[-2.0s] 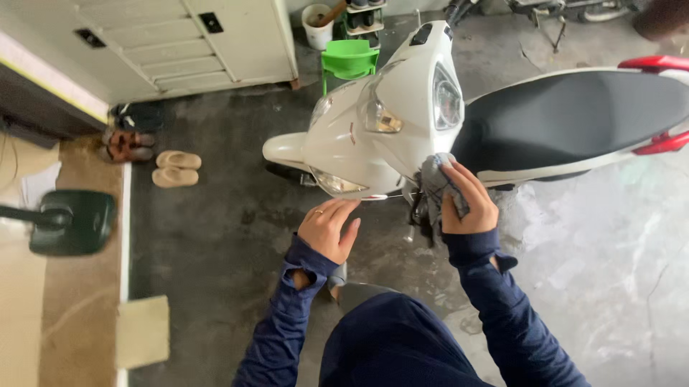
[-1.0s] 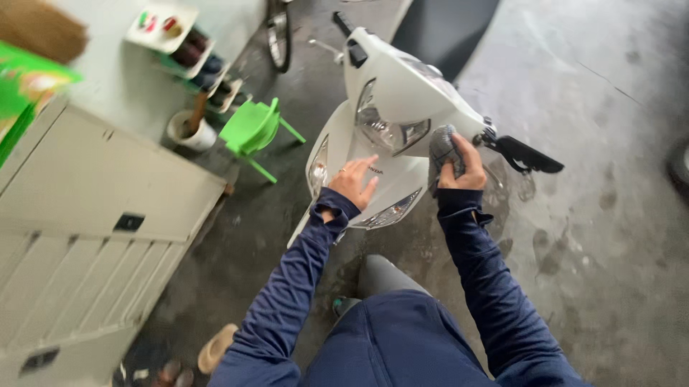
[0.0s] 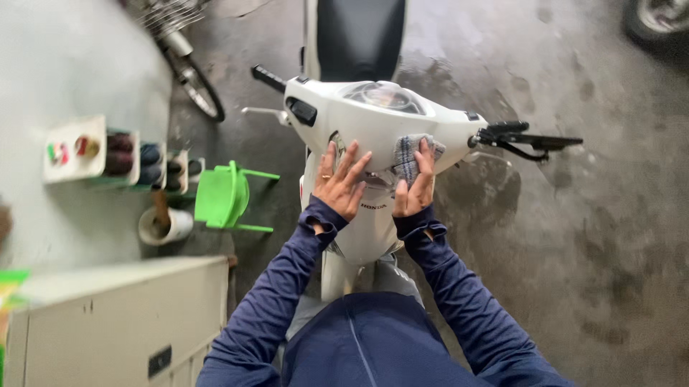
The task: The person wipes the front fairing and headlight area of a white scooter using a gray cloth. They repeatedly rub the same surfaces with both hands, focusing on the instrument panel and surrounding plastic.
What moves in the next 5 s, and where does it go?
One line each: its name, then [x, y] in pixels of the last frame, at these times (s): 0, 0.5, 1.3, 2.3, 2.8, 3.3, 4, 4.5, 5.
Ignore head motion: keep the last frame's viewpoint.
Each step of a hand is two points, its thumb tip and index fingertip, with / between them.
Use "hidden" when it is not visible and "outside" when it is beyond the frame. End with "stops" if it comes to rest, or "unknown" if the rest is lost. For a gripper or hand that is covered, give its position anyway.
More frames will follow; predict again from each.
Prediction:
gray checked cloth: [415, 156] [388, 166] [410, 132] [404, 132] [387, 163] [412, 134] [430, 143] [437, 152] [421, 168]
left hand: [363, 184]/[369, 155] [362, 168]/[371, 138] [362, 156]/[371, 126] [360, 154]/[368, 122] stops
right hand: [401, 178]/[414, 150] [365, 184]/[382, 155] [382, 136]/[404, 109] [376, 144]/[392, 115] [362, 171]/[374, 144] [384, 146]/[403, 117] [408, 145]/[430, 122] [413, 156]/[439, 136] [411, 170]/[439, 157]

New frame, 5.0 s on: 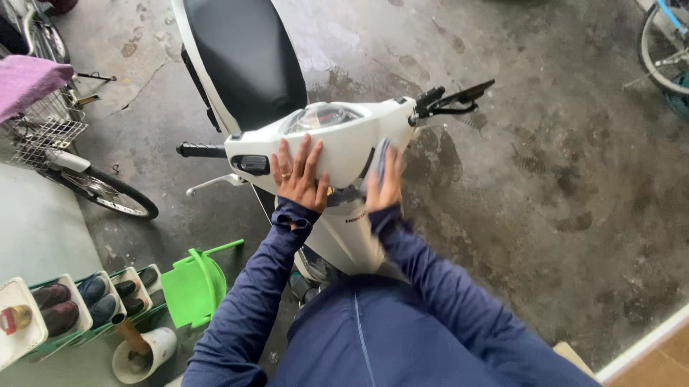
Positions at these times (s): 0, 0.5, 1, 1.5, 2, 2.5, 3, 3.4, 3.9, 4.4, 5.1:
gray checked cloth: [383, 161] [374, 132] [354, 160] [355, 133] [356, 165] [362, 185] [360, 189] [353, 175] [355, 136] [357, 157] [371, 139]
right hand: [376, 166]/[393, 144] [354, 154]/[361, 122] [334, 176]/[331, 147] [333, 161]/[331, 129] [334, 181]/[331, 151] [337, 202]/[342, 176] [337, 203]/[341, 180] [333, 193]/[330, 163] [335, 159]/[332, 126] [335, 177]/[333, 145] [353, 155]/[359, 122]

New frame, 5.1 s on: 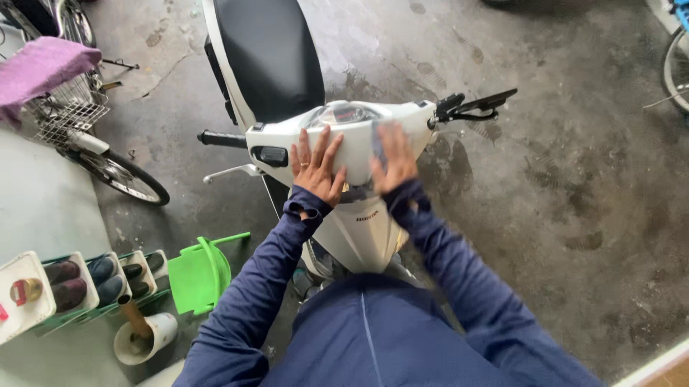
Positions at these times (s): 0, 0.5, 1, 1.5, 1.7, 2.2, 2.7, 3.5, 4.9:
gray checked cloth: [389, 141] [398, 139] [406, 137] [396, 160] [415, 139] [400, 152] [385, 134] [368, 162] [374, 177]
right hand: [370, 155]/[379, 124] [376, 150]/[388, 121] [387, 147]/[399, 120] [382, 170]/[398, 147] [399, 150]/[414, 129] [385, 162]/[397, 137] [365, 150]/[371, 121] [346, 181]/[341, 151] [348, 193]/[354, 161]

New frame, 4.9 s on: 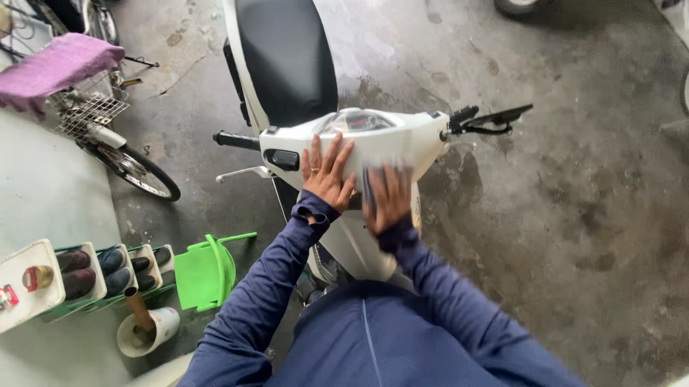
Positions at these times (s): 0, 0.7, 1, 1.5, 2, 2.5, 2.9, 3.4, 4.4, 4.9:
gray checked cloth: [385, 184] [382, 175] [384, 171] [411, 136] [412, 166] [414, 145] [407, 126] [368, 119] [376, 101] [402, 100]
left hand: [356, 176]/[353, 142] [356, 174]/[353, 142] [356, 174]/[353, 141] [357, 176]/[353, 143] [355, 179]/[346, 150] [360, 180]/[346, 153] [370, 182]/[346, 160] [380, 160]/[349, 154] [399, 129]/[374, 130] [384, 132]/[362, 136]
right hand: [359, 198]/[367, 167] [358, 193]/[359, 162] [362, 187]/[364, 155] [389, 158]/[398, 127] [395, 181]/[404, 151] [397, 162]/[401, 133] [393, 148]/[391, 118] [374, 133]/[352, 123] [397, 114]/[374, 112] [419, 106]/[394, 109]

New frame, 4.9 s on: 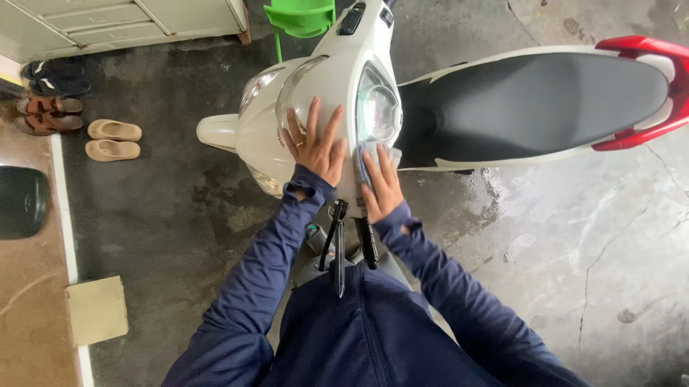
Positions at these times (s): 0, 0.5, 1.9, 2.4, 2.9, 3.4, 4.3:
gray checked cloth: [375, 163] [379, 111] [379, 79] [380, 36] [380, 70] [377, 72] [373, 151]
left hand: [344, 138]/[340, 107] [343, 135]/[339, 104] [347, 116]/[340, 83] [347, 123]/[339, 83] [348, 121]/[340, 84] [343, 121]/[340, 84] [337, 118]/[340, 82]
right hand: [364, 182]/[365, 152] [365, 133]/[367, 102] [368, 108]/[361, 75] [366, 59]/[365, 23] [372, 84]/[368, 51] [365, 92]/[365, 59] [363, 176]/[357, 144]

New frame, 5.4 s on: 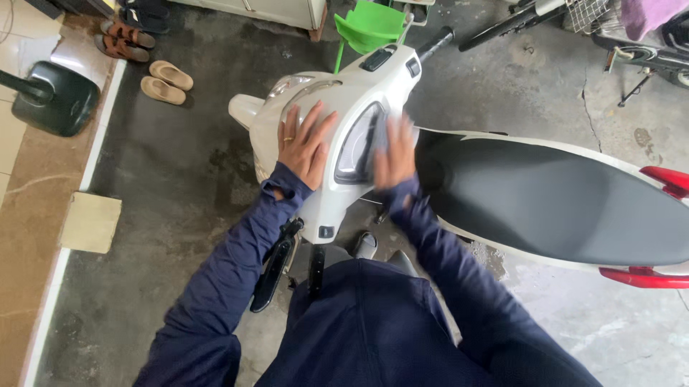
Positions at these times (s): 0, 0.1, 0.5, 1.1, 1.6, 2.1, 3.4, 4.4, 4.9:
gray checked cloth: [394, 137] [396, 124] [374, 124] [403, 78] [383, 142] [392, 127] [349, 194] [378, 173] [392, 101]
right hand: [378, 151]/[387, 122] [382, 134]/[393, 104] [354, 145]/[363, 111] [383, 96]/[392, 66] [371, 154]/[376, 122] [376, 147]/[384, 119] [336, 216]/[333, 186] [363, 187]/[371, 156] [377, 120]/[381, 89]

